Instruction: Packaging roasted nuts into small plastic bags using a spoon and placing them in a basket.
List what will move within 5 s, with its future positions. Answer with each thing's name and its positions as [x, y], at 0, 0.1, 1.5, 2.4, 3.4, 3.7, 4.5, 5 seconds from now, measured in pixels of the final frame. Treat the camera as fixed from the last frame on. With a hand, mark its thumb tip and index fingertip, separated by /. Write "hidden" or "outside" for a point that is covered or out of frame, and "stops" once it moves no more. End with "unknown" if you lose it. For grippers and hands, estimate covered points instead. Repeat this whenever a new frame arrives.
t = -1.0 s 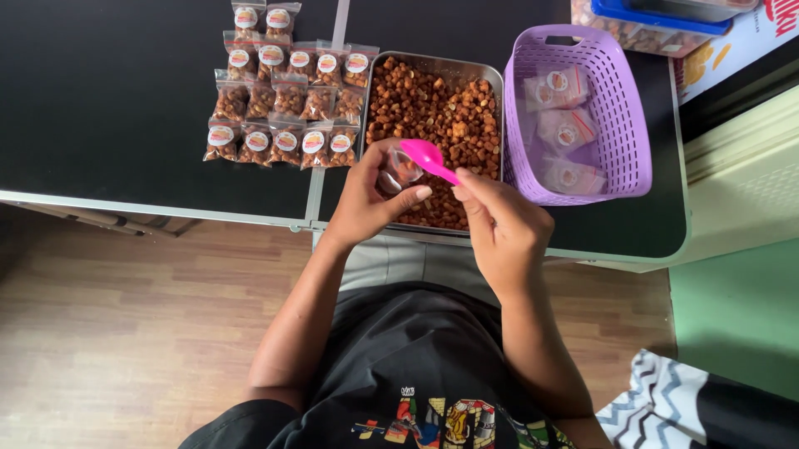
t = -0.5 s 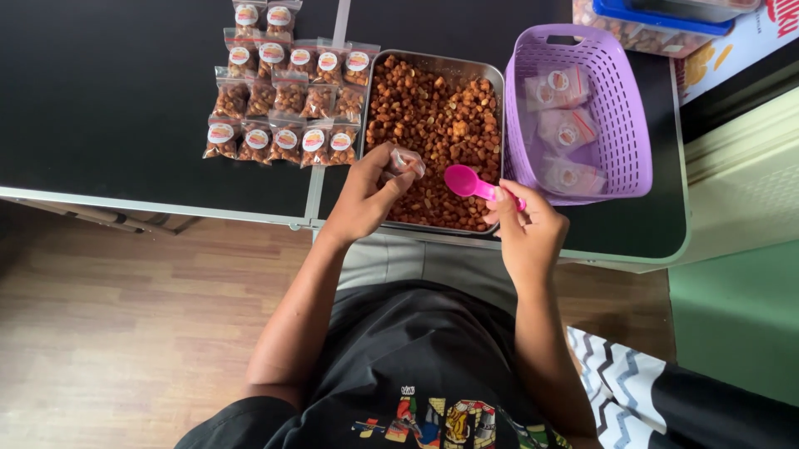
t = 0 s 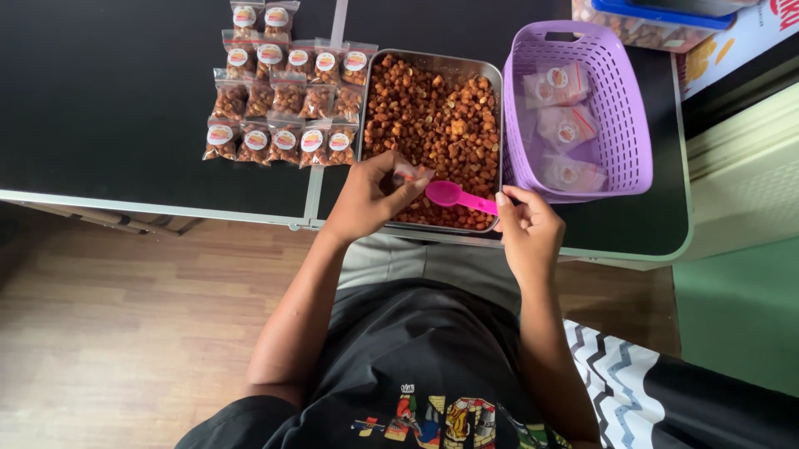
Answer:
small clear zip bag of nuts: [407, 178] [411, 180] [420, 189] [426, 199] [421, 204] stops
left hand: [428, 181]/[421, 184] [430, 181]/[419, 188] [427, 186]/[429, 168] [427, 188]/[434, 180] [428, 187]/[434, 187] [427, 185]/[434, 184] [427, 190]/[432, 186] [432, 194]/[435, 191]
right hand: [501, 197]/[503, 190] [502, 198]/[505, 191] [437, 182]/[430, 171] [440, 188]/[442, 190] [439, 191]/[433, 190] [433, 195]/[434, 188] [432, 201]/[438, 191] [432, 203]/[437, 200]

